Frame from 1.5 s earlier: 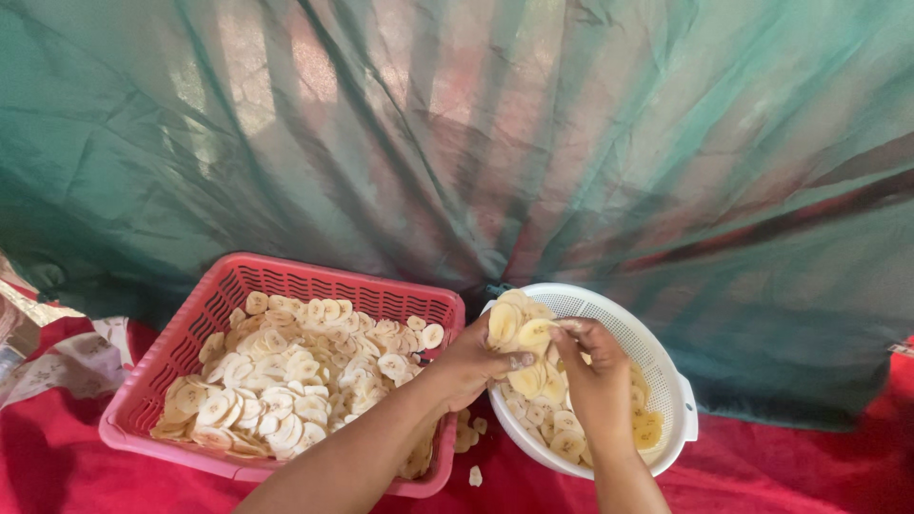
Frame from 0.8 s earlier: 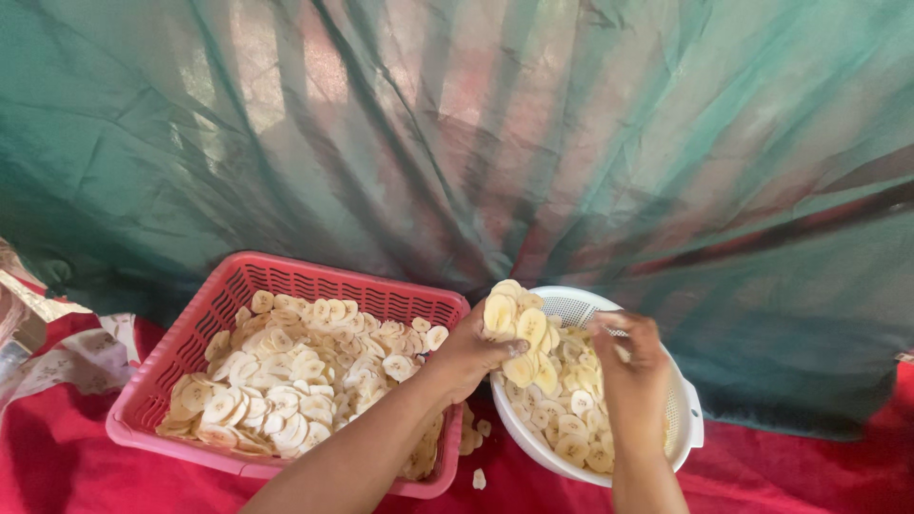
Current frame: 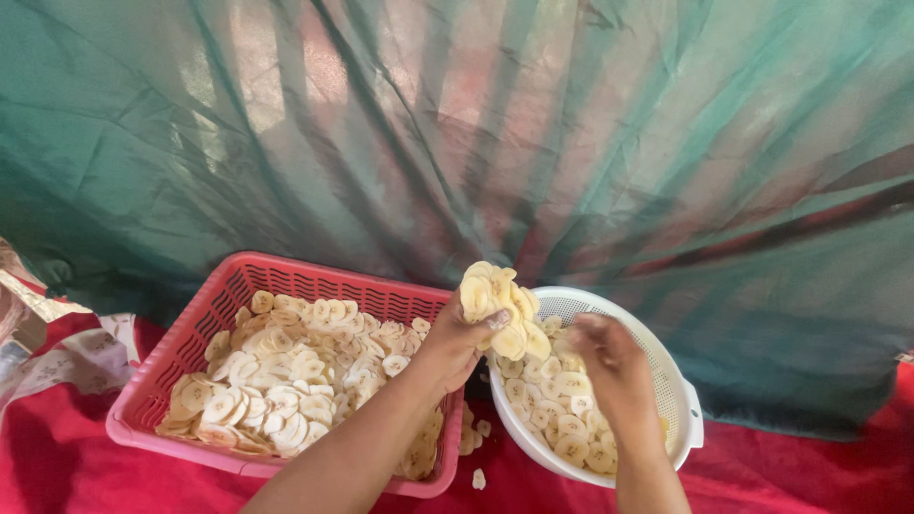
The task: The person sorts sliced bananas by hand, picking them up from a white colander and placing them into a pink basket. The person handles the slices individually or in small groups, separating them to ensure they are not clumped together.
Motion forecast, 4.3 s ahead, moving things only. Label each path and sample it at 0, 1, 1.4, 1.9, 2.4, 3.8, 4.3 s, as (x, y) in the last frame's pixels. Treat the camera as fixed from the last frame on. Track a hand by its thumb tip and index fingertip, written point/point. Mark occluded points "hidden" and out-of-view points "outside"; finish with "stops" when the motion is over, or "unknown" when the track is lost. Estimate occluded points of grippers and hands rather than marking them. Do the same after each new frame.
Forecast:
clump of banana slices: (501, 307) (524, 338) (530, 335) (534, 351) (511, 314) (507, 314) (496, 302)
left hand: (509, 316)/(504, 277) (530, 361)/(537, 316) (527, 372)/(540, 319) (535, 372)/(542, 329) (471, 295)/(515, 286) (496, 316)/(506, 289) (504, 328)/(498, 280)
right hand: (575, 338)/(577, 321) (543, 352)/(550, 325) (523, 366)/(529, 332) (566, 348)/(564, 319) (508, 366)/(510, 338) (597, 324)/(597, 301) (525, 348)/(524, 335)

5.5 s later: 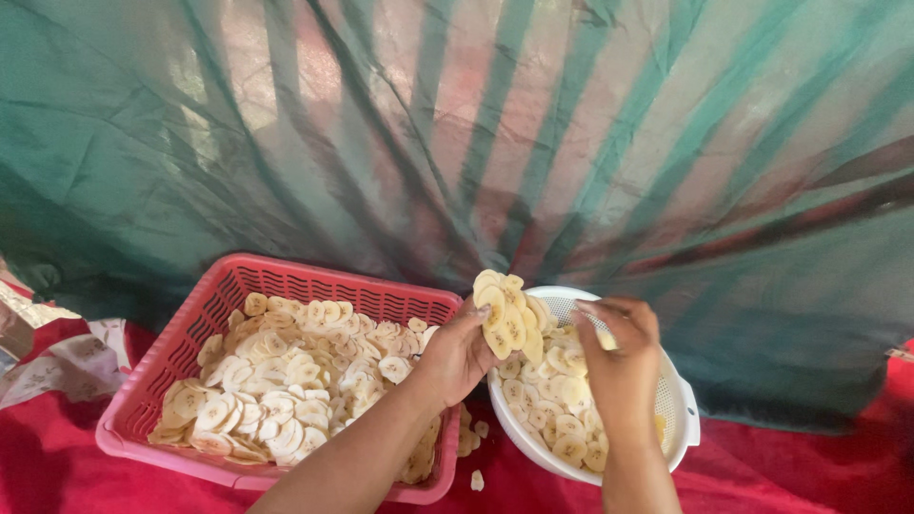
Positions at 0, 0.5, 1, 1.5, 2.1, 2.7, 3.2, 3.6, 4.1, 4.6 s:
clump of banana slices: (510, 316) (513, 317) (517, 339) (525, 343) (517, 344) (530, 354) (535, 360) (544, 373) (528, 351) (527, 343)
left hand: (485, 308)/(506, 287) (489, 313)/(526, 307) (498, 315)/(529, 314) (499, 325)/(525, 307) (509, 333)/(531, 317) (520, 356)/(533, 325) (530, 357)/(542, 331) (540, 377)/(555, 345) (528, 365)/(536, 324) (526, 356)/(530, 317)
right hand: (577, 320)/(583, 303) (516, 354)/(514, 322) (533, 339)/(525, 317) (583, 319)/(580, 300) (532, 344)/(528, 317) (559, 327)/(561, 308) (579, 315)/(585, 305) (563, 328)/(563, 321) (530, 341)/(547, 322) (595, 316)/(607, 293)

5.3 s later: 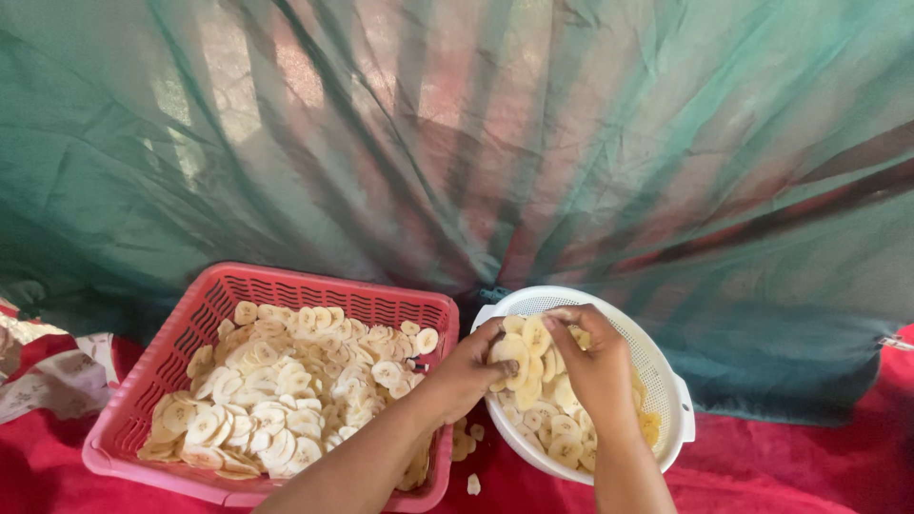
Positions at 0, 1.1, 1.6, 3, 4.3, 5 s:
clump of banana slices: (524, 357) (508, 328) (502, 321) (497, 312) (501, 325) (508, 339)
left hand: (517, 367)/(527, 327) (501, 354)/(509, 304) (493, 343)/(497, 294) (472, 327)/(488, 293) (501, 337)/(499, 307) (502, 342)/(505, 312)
right hand: (547, 323)/(550, 315) (518, 346)/(527, 334) (507, 357)/(514, 331) (511, 360)/(503, 338) (525, 345)/(514, 318) (527, 331)/(535, 305)

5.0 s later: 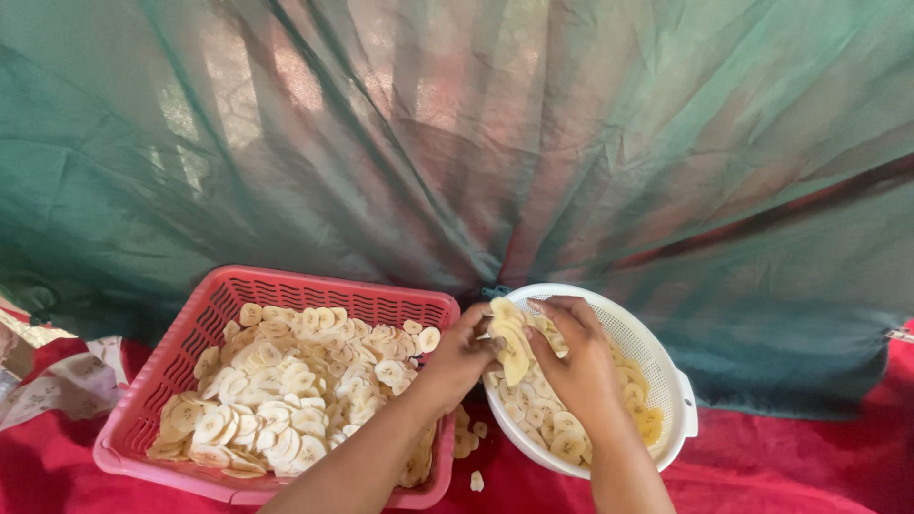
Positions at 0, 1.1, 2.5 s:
clump of banana slices: (510, 338) (507, 322) (507, 319)
left hand: (504, 341)/(507, 311) (489, 339)/(494, 298) (495, 341)/(495, 294)
right hand: (528, 330)/(536, 304) (589, 307)/(602, 292) (564, 320)/(573, 300)

